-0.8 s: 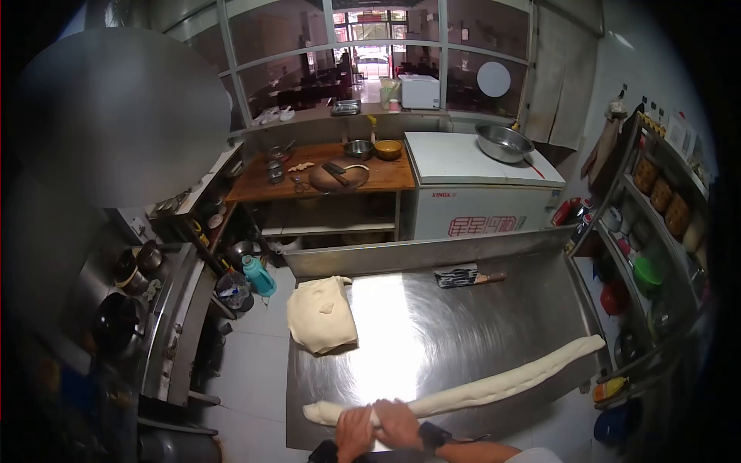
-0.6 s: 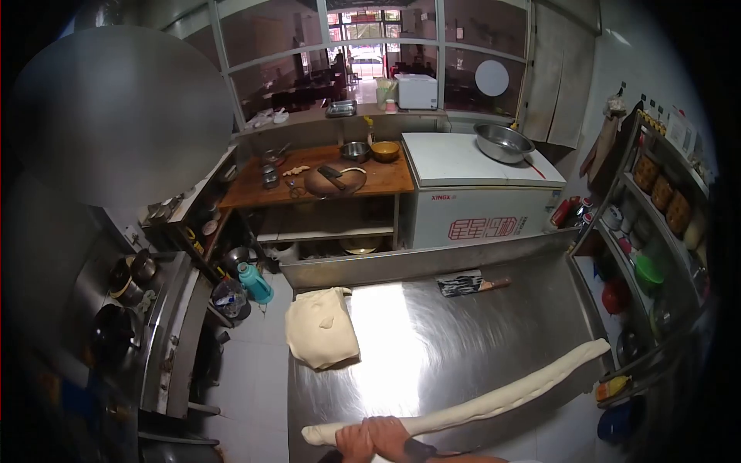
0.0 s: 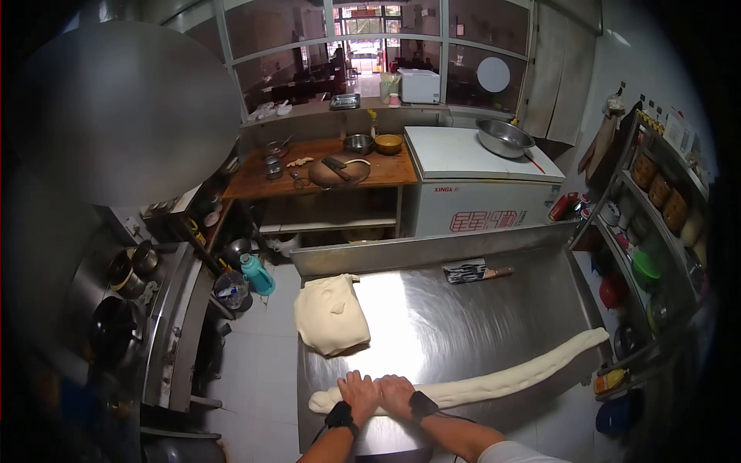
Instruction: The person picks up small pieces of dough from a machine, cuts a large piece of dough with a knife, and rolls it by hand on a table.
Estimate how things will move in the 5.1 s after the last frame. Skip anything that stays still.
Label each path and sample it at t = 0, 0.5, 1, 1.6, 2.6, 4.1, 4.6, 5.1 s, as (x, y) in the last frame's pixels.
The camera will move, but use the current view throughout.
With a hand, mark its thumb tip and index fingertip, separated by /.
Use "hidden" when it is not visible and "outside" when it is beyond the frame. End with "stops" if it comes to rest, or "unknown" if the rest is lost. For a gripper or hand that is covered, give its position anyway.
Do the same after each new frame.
long dough roll: (475, 389) (462, 391) (464, 392) (473, 389) (458, 392) (511, 392) (499, 371) (481, 382)
left hand: (374, 384)/(368, 384) (356, 386)/(355, 383) (356, 405)/(349, 405) (344, 372)/(341, 375) (345, 375)/(341, 374) (523, 393)/(516, 378) (510, 355)/(503, 357) (523, 357)/(520, 357)
right hand: (376, 395)/(380, 392) (358, 394)/(363, 392) (355, 418)/(354, 403) (342, 383)/(344, 372) (342, 393)/(348, 377) (517, 397)/(516, 388) (506, 356)/(507, 349) (519, 363)/(522, 359)

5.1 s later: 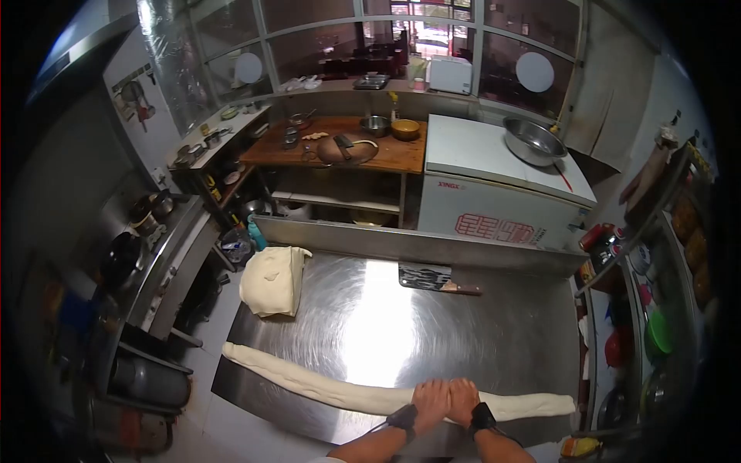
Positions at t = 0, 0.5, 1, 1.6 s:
long dough roll: (388, 400) (396, 414) (410, 398) (426, 411)
left hand: (447, 396)/(443, 394) (468, 420)/(463, 422) (472, 373)/(468, 376) (499, 412)/(496, 411)
right hand: (442, 400)/(448, 397) (454, 436)/(461, 428) (467, 384)/(470, 380) (487, 416)/(491, 411)

